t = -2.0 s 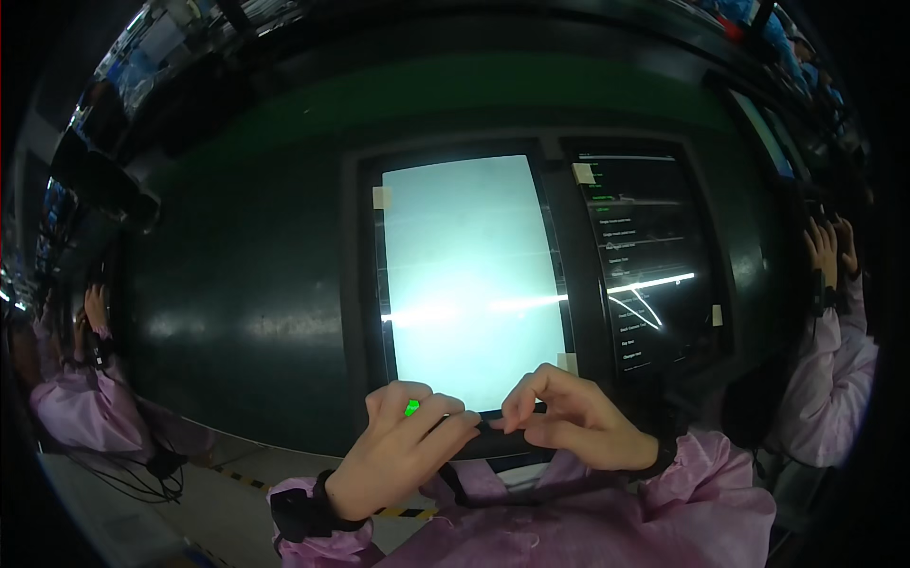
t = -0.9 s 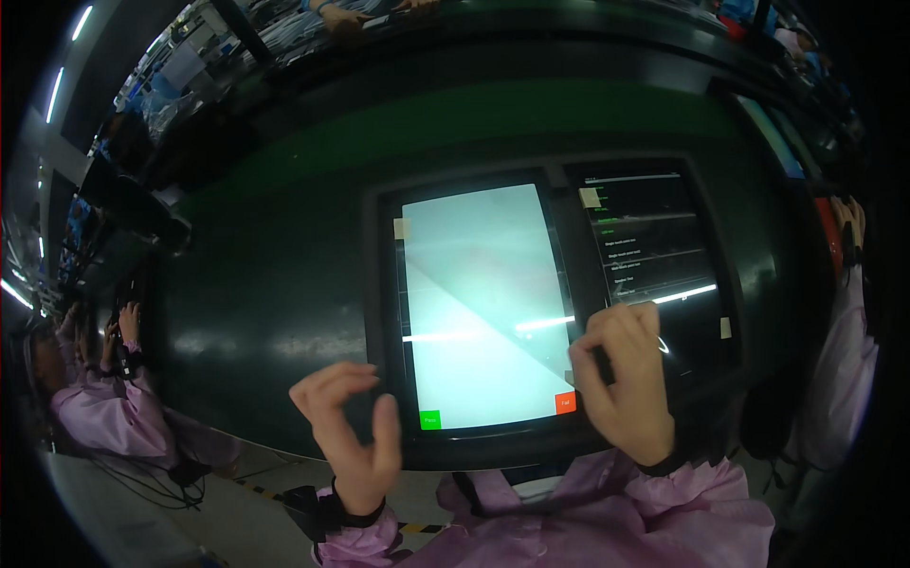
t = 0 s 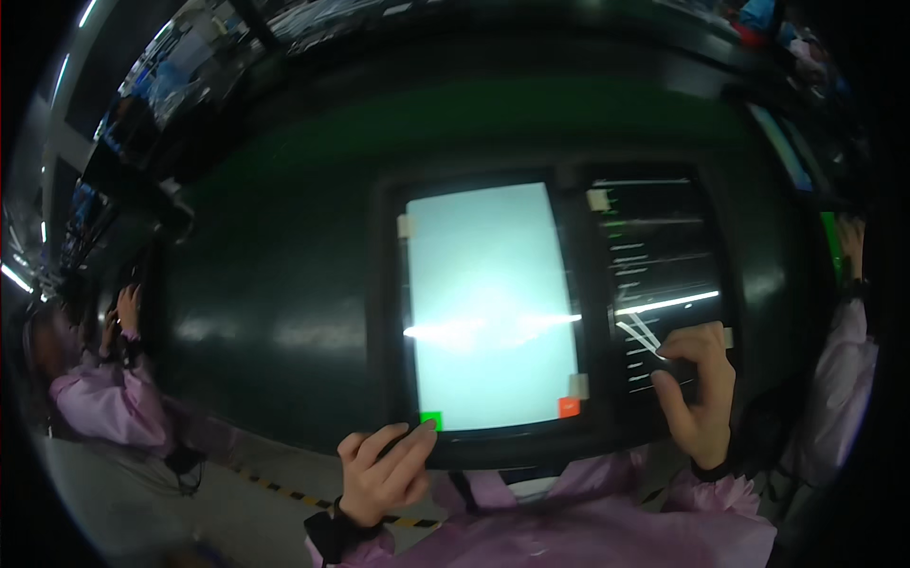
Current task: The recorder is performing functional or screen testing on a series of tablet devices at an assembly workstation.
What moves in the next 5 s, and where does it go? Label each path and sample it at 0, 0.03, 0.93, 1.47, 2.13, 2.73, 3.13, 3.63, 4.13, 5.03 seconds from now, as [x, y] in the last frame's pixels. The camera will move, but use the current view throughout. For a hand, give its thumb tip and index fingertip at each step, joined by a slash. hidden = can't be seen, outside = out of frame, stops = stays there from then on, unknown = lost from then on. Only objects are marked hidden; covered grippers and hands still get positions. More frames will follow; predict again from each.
left hand: [400, 459]/[422, 439] [402, 459]/[422, 434] [377, 327]/[372, 276] [334, 333]/[327, 278] [351, 273]/[351, 234] [362, 270]/[372, 226] [373, 305]/[380, 261] [432, 426]/[451, 390] [447, 455]/[490, 409] [431, 276]/[451, 234]
right hand: [651, 376]/[662, 350] [664, 364]/[674, 339] [709, 264]/[707, 230] [676, 309]/[673, 264] [629, 256]/[612, 224] [617, 238]/[599, 203] [619, 238]/[602, 202] [619, 238]/[602, 208] [618, 235]/[603, 205] [636, 212]/[629, 179]

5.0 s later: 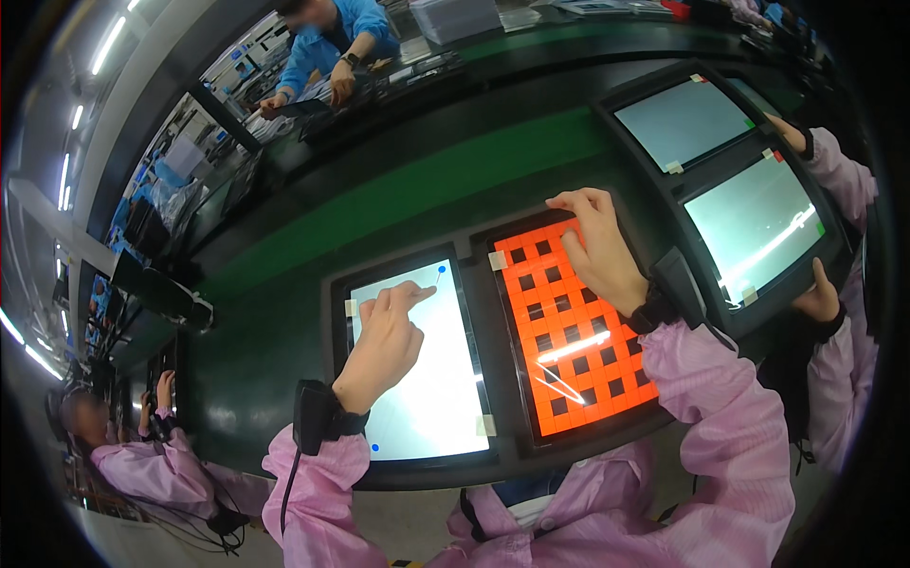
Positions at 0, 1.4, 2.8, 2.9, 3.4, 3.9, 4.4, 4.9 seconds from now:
left hand: [406, 327]/[414, 291] [344, 437]/[332, 405] [376, 314]/[380, 284] [358, 318]/[360, 288] [346, 336]/[347, 306] [362, 467]/[351, 430] [398, 497]/[387, 463] [464, 482]/[474, 433]
right hand: [573, 232]/[560, 205] [579, 233]/[562, 207] [578, 248]/[569, 226] [608, 238]/[598, 219] [622, 244]/[614, 224] [675, 385]/[662, 347] [658, 451]/[646, 412] [589, 453]/[566, 420]

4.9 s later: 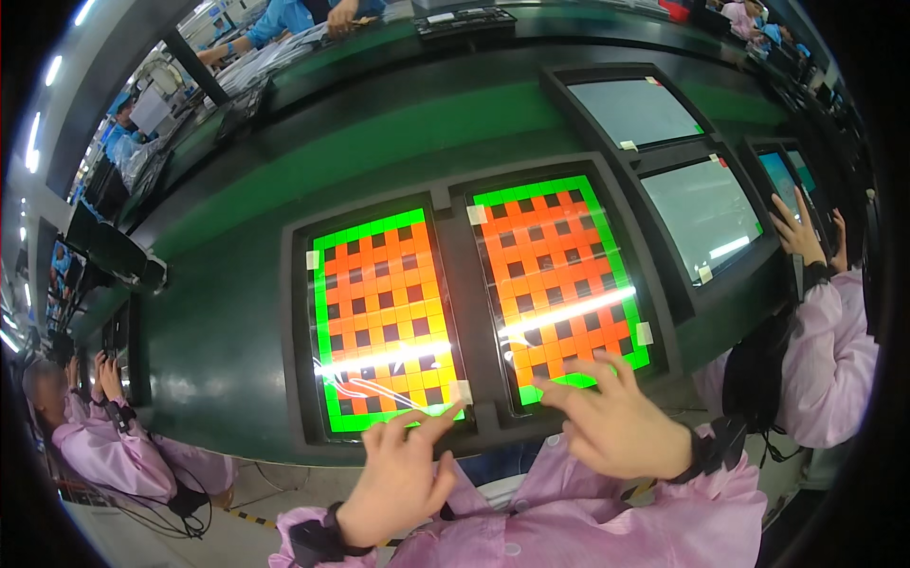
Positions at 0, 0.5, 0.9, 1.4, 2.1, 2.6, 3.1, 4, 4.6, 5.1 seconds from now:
left hand: [436, 458]/[448, 404] [406, 278]/[408, 238] [429, 453]/[441, 403] [391, 284]/[398, 253] [382, 339]/[392, 289] [374, 369]/[380, 320] [407, 379]/[422, 354] [326, 397]/[328, 363] [341, 403]/[342, 354] [352, 292]/[361, 247]
right hand: [572, 426]/[548, 390] [516, 253]/[504, 225] [565, 417]/[534, 388] [533, 244]/[518, 216] [555, 294]/[539, 256] [566, 324]/[546, 285] [565, 339]/[550, 312] [655, 364]/[632, 333] [571, 251]/[543, 215] [607, 409]/[575, 369]

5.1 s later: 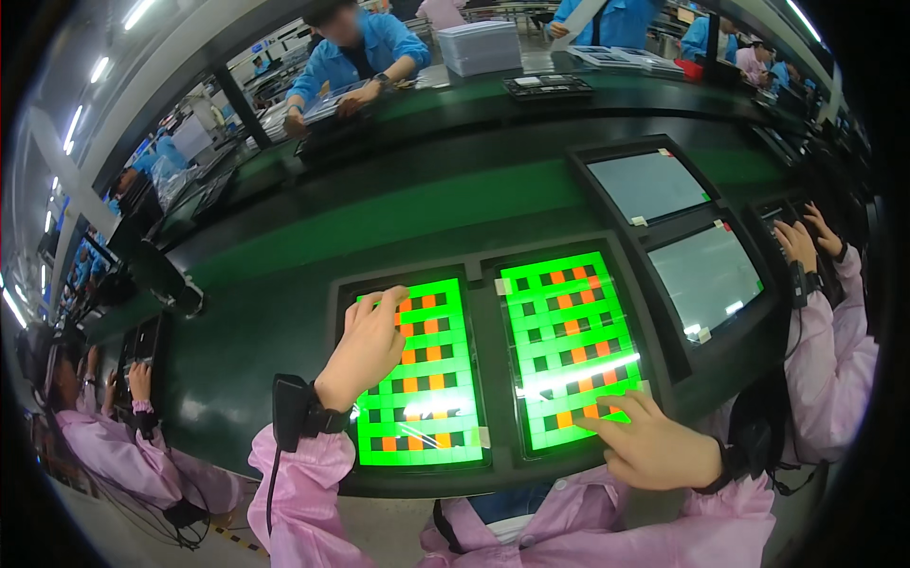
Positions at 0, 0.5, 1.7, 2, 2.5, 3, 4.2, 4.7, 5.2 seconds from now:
left hand: [391, 342]/[402, 304] [403, 401]/[413, 356] [507, 467]/[525, 432] [545, 461]/[570, 422] [374, 360]/[374, 316] [365, 469]/[374, 431] [341, 370]/[324, 332] [314, 322]/[303, 301] [312, 321]/[304, 302]
right hand: [610, 451]/[583, 416] [596, 352]/[581, 316] [624, 306]/[610, 277] [639, 356]/[619, 327] [652, 384]/[637, 359] [661, 387]/[648, 358] [599, 327]/[586, 305] [553, 293]/[528, 271] [589, 338]/[560, 315]

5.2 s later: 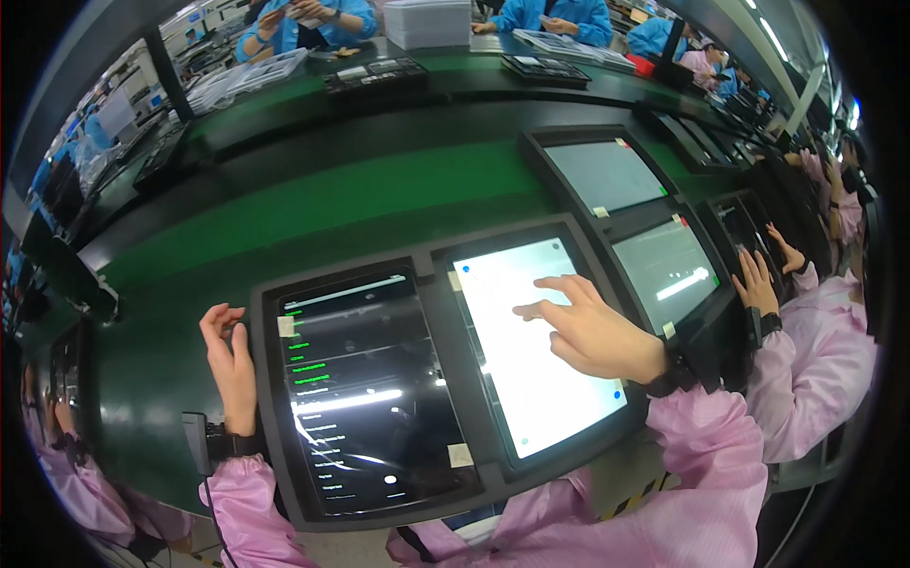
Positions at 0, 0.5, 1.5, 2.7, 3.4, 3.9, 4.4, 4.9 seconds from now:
black foam tray with two tablets: [459, 366] [459, 366] [459, 366] [445, 368] [335, 171] [344, 147] stops
black foam tray with two tablets: [638, 217] [638, 217] [638, 217] [638, 217] [638, 217] [638, 217] [619, 252] [473, 359]
left hand: [236, 327]/[225, 304] [226, 325]/[218, 304] [231, 326]/[223, 306] [218, 336]/[209, 314] [352, 256]/[339, 232] [528, 331]/[541, 306] [558, 411]/[542, 393] [318, 312]/[301, 310]
right hand: [559, 337]/[527, 313] [637, 417]/[612, 384] [583, 309]/[560, 276] [543, 486]/[532, 475] [402, 254]/[395, 235] [689, 376]/[697, 365] [710, 389]/[717, 379] [619, 431]/[630, 400]

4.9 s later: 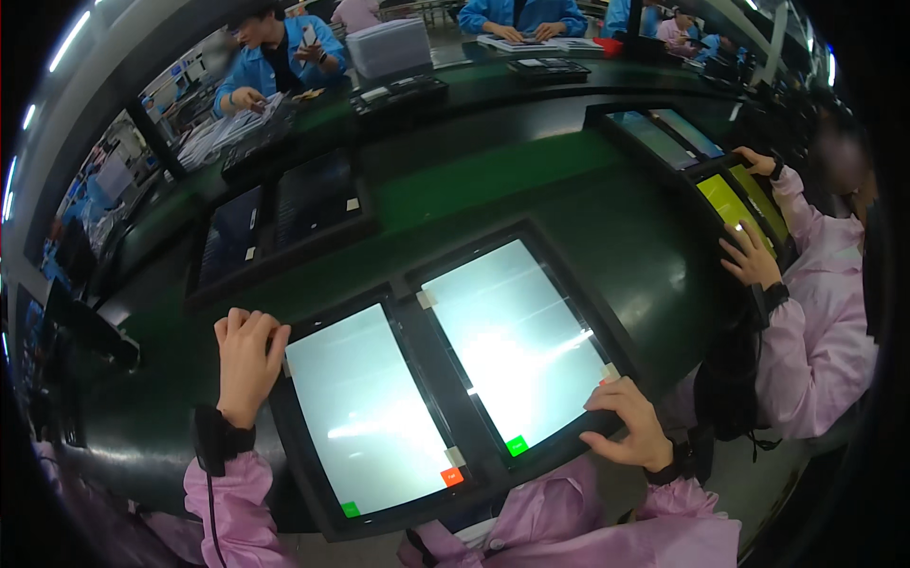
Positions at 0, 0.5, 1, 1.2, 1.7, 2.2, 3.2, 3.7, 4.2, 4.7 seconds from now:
black foam tray with two tablets: [434, 376] [459, 371] [455, 364] stops
left hand: [296, 345]/[283, 345] [423, 516]/[415, 484] [490, 502]/[489, 481] [524, 478]/[533, 455] [531, 477]/[539, 458] [502, 482]/[524, 460] [378, 506]/[374, 490] [395, 503]/[414, 490] [393, 506]/[407, 499] [391, 503]/[399, 490]
right hand: [585, 440]/[592, 410] [593, 421]/[579, 392] [583, 417]/[577, 377] [579, 418]/[569, 378] [584, 411]/[578, 402] [632, 323]/[638, 320] [529, 446]/[527, 432] [545, 423]/[546, 415] unknown

